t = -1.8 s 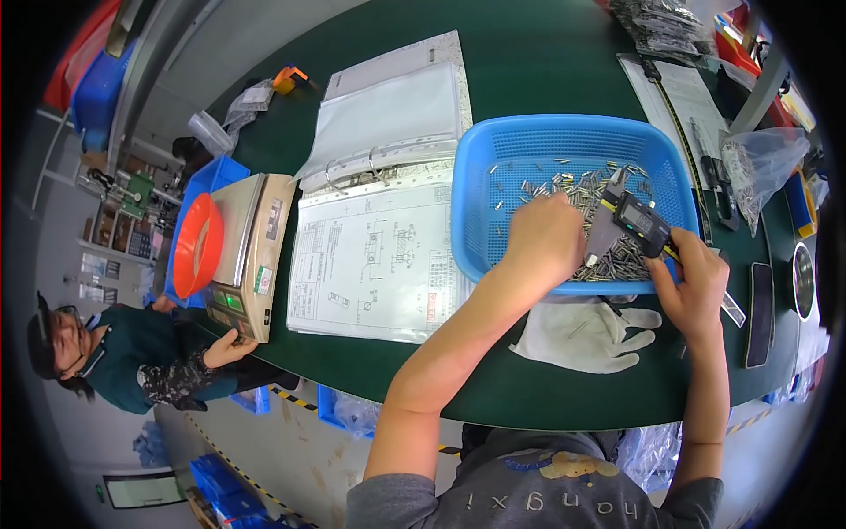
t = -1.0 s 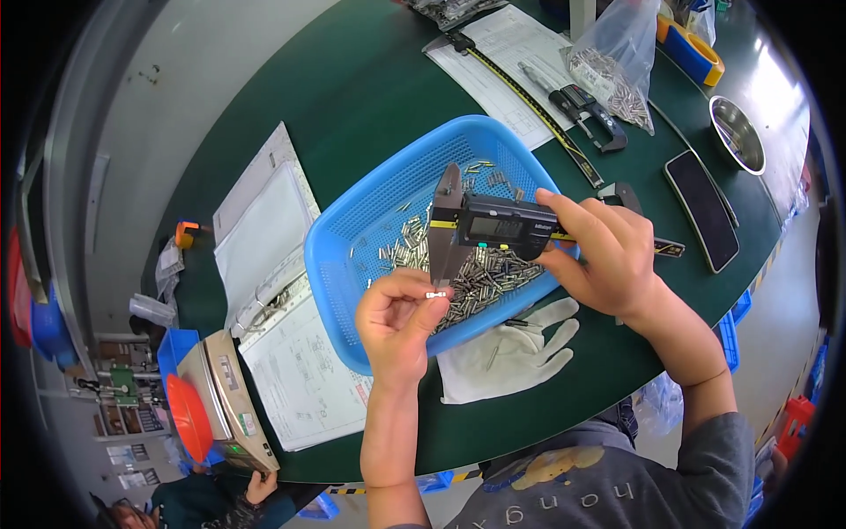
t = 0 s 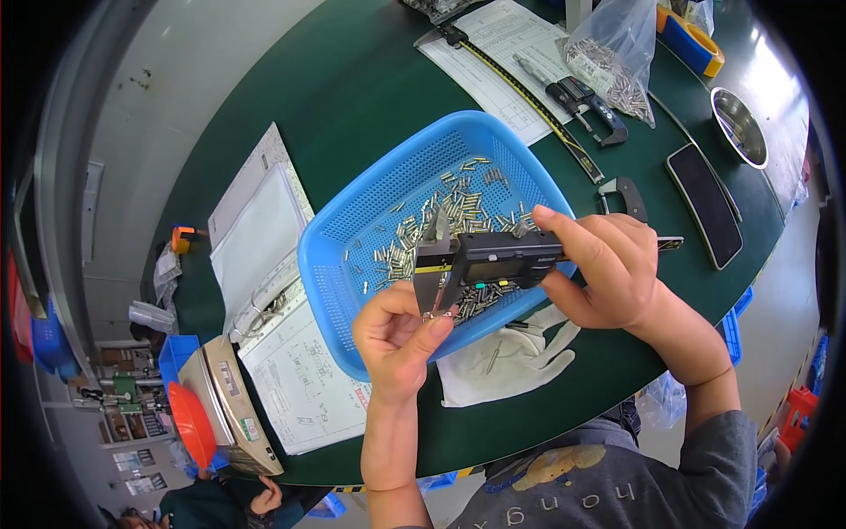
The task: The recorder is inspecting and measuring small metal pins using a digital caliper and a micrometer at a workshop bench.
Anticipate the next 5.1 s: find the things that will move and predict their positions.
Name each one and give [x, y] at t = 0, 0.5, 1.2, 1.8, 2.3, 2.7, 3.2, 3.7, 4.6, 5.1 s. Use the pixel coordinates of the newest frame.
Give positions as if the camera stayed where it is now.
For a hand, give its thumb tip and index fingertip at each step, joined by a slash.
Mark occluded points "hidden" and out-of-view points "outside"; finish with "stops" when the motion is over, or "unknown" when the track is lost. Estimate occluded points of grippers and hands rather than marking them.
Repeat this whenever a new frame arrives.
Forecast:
black digital caliper: [502, 259] [498, 255] [489, 239] [495, 248] [495, 250] [495, 239] [490, 239] [499, 243] stops
small metal pin: [442, 313] [440, 314] [432, 309] [432, 313] [433, 315] [435, 311] [430, 311] stops
left hand: [450, 324]/[429, 314] [449, 324]/[428, 317] [437, 319]/[423, 306] [441, 321]/[427, 311] [441, 323]/[427, 313] [451, 329]/[437, 304] [442, 318]/[431, 305] [424, 327]/[413, 313] [427, 322]/[416, 311] unknown
right hand: [554, 264]/[544, 206] [540, 270]/[552, 227] [530, 269]/[550, 233] [537, 266]/[539, 221] [533, 271]/[544, 225] [532, 271]/[554, 233] [530, 270]/[550, 232] [538, 266]/[543, 221] unknown

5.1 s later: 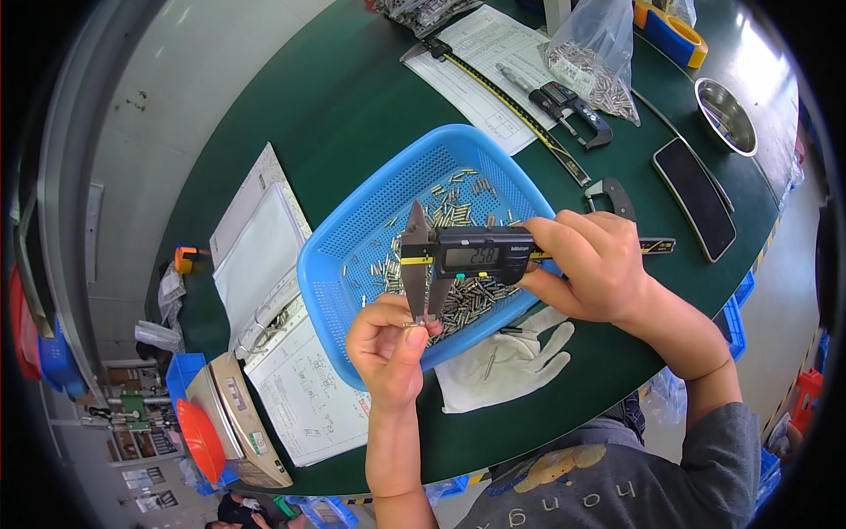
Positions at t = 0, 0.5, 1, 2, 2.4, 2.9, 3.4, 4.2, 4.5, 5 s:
black digital caliper: [482, 253] [480, 248] [472, 249] [510, 214] [505, 221] stops
small metal pin: [418, 323] [420, 322] [415, 322] [449, 292] [449, 299] [453, 298] [453, 296] [452, 296] [452, 297] [436, 291]
right hand: [521, 275]/[535, 236] [521, 277]/[540, 239] [514, 279]/[535, 242] [537, 245]/[543, 209] [534, 250]/[541, 216] [532, 250]/[542, 213] [536, 248]/[542, 213] [531, 249]/[542, 215] [531, 251]/[542, 214] [523, 256]/[538, 221]

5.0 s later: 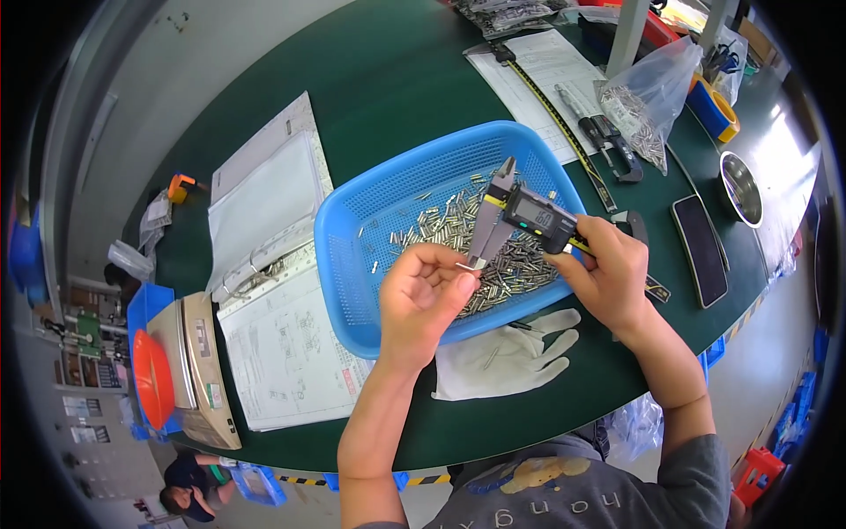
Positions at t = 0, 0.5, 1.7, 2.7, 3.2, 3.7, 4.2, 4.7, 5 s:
black digital caliper: [539, 220] [529, 225] [570, 99] [525, 85] [510, 96] stops
small metal pin: [467, 268] [464, 272] hidden hidden [480, 237] [464, 247] [463, 245] [458, 258] [456, 259]
thin metal gauge rod: [489, 357] [489, 357] [489, 357] [489, 357] [489, 357] [486, 306] [479, 237] [471, 255] [477, 246]
left hand: [467, 280]/[459, 260] [461, 278]/[453, 266] [495, 262]/[488, 255] [521, 247]/[513, 245] [480, 245]/[480, 236] [465, 253]/[469, 240] [455, 256]/[461, 241] [454, 268]/[456, 255] [447, 269]/[453, 253]
right hand: [550, 258]/[572, 228] [544, 262]/[568, 231] [583, 129]/[596, 132] [548, 103]/[560, 101] [576, 122]/[571, 111] [506, 362]/[507, 358] [490, 237]/[490, 224] [481, 259]/[484, 244] [478, 257]/[478, 244]

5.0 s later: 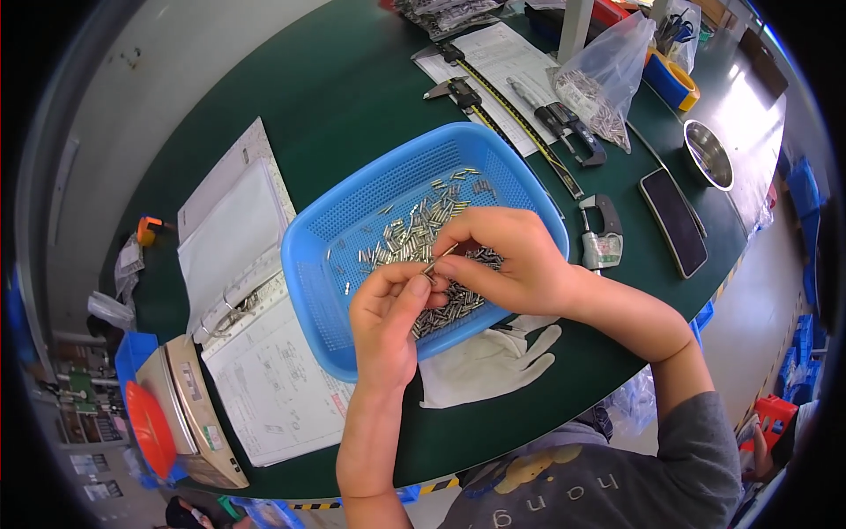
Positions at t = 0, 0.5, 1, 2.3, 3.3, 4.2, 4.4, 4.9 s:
small metal pin: [427, 270] [405, 270] [403, 270] hidden hidden hidden hidden hidden
thin metal gauge rod: [446, 254] [429, 263] [426, 265] [431, 245] [428, 267] stops
left hand: [419, 281]/[423, 264] [389, 271]/[395, 257] [389, 274]/[398, 262] [421, 293]/[414, 289] [403, 275]/[407, 264] [407, 278]/[405, 259] [409, 278]/[405, 259] [411, 284]/[408, 269]
right hand: [448, 265]/[446, 252] [452, 260]/[453, 250] [449, 264]/[452, 258] [444, 248]/[444, 237] [451, 261]/[456, 260] [446, 253]/[447, 247] [445, 254]/[446, 248] [442, 259]/[443, 250]

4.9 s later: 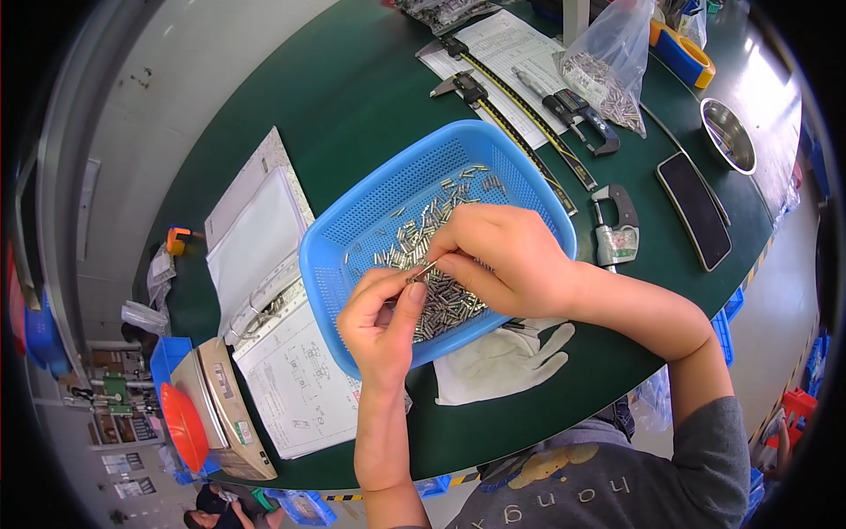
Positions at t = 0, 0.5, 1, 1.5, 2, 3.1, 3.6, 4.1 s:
thin metal gauge rod: [428, 267] [430, 269] [431, 257] [429, 281] [435, 267] [429, 267] [462, 222] [461, 222]
left hand: [420, 287]/[417, 272] [428, 281]/[421, 269] [399, 278]/[411, 270] [412, 285]/[419, 289] [421, 286]/[422, 286] [424, 284]/[418, 285] [445, 284]/[425, 287] [461, 268]/[460, 264]
right hand: [447, 263]/[445, 255] [447, 266]/[448, 258] [449, 251]/[450, 246] [446, 275]/[444, 269] [455, 260]/[454, 257] [447, 265]/[445, 257] [465, 217]/[465, 225] [469, 217]/[470, 225]

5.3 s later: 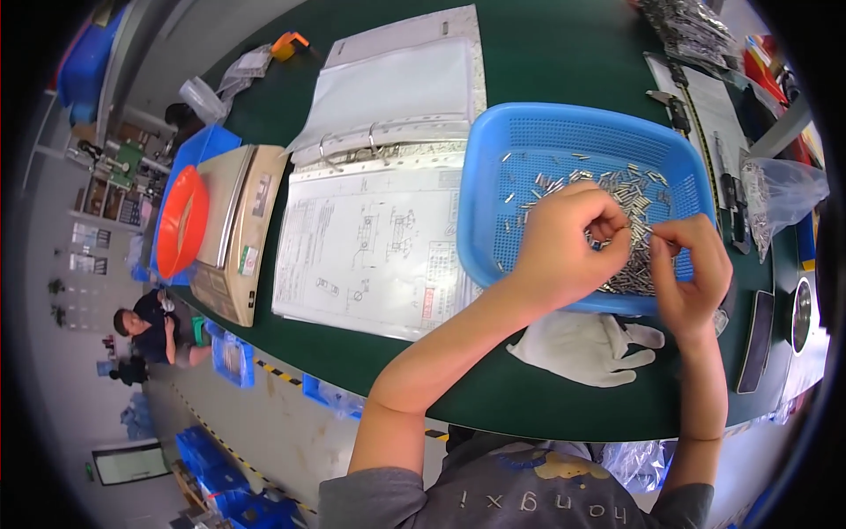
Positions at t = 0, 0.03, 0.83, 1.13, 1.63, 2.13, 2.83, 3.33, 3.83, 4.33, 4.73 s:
thin metal gauge rod: [645, 227] [647, 226] [653, 228] [644, 231] [638, 230] [630, 221] [634, 231] [624, 228] [625, 231] [626, 234] [627, 242]
small metal pin: [629, 225] [632, 223] [642, 225] [632, 230] [626, 230] [621, 223] [613, 229] [599, 224] [585, 223] [617, 237] [620, 248]
left hand: [625, 237]/[622, 232] [625, 236]/[621, 230] [630, 234]/[634, 222] [623, 237]/[630, 224] [620, 237]/[627, 224] [614, 230]/[621, 214] [605, 235]/[608, 215] [594, 231]/[600, 216] [578, 230]/[585, 212] [608, 247]/[619, 224] [617, 250]/[623, 239]
right hand: [662, 238]/[666, 233] [661, 237]/[666, 233] [671, 240]/[667, 226] [661, 244]/[660, 233] [656, 245]/[655, 234] [649, 235]/[645, 223] [647, 242]/[653, 233] [634, 242]/[642, 229] [616, 245]/[625, 230] [636, 242]/[644, 237] [636, 247]/[638, 240]

